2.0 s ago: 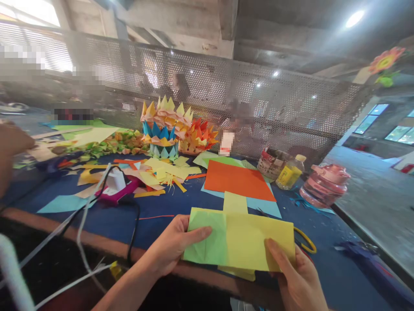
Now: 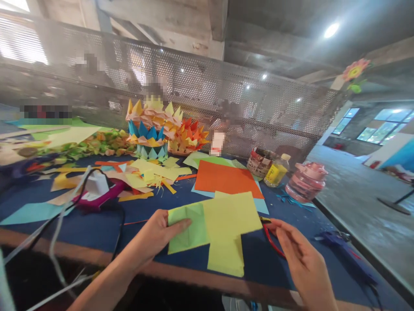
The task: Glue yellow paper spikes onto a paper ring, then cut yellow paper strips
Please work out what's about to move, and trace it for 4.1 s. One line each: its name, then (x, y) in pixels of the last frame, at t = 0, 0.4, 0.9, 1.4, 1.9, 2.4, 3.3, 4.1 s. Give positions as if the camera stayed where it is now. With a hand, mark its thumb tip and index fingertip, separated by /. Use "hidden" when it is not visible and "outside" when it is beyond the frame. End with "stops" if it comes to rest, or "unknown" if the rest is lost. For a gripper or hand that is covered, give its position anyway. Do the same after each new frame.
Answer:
green paper square: (188, 227) (177, 217) (170, 210) (189, 176) (192, 179) (193, 179) (195, 182) (198, 187)
yellow paper strip: (223, 218) (208, 199) (198, 188) (211, 161) (215, 163) (217, 164) (219, 168) (213, 178)
red and yellow scissors: (268, 231) (271, 230) (278, 222) (236, 216) (223, 198) (223, 198) (226, 206) (224, 204)
left hand: (198, 221)/(201, 220) (185, 210)/(186, 206) (178, 204)/(178, 201) (195, 171)/(195, 173) (197, 173)/(198, 174) (199, 173)/(199, 174) (200, 176)/(200, 175) (203, 182)/(204, 182)
right hand: (276, 233)/(270, 224) (283, 237)/(275, 226) (272, 229)/(269, 214) (232, 210)/(227, 221) (216, 193)/(213, 197) (216, 195)/(213, 198) (213, 200)/(215, 205) (212, 199)/(215, 207)

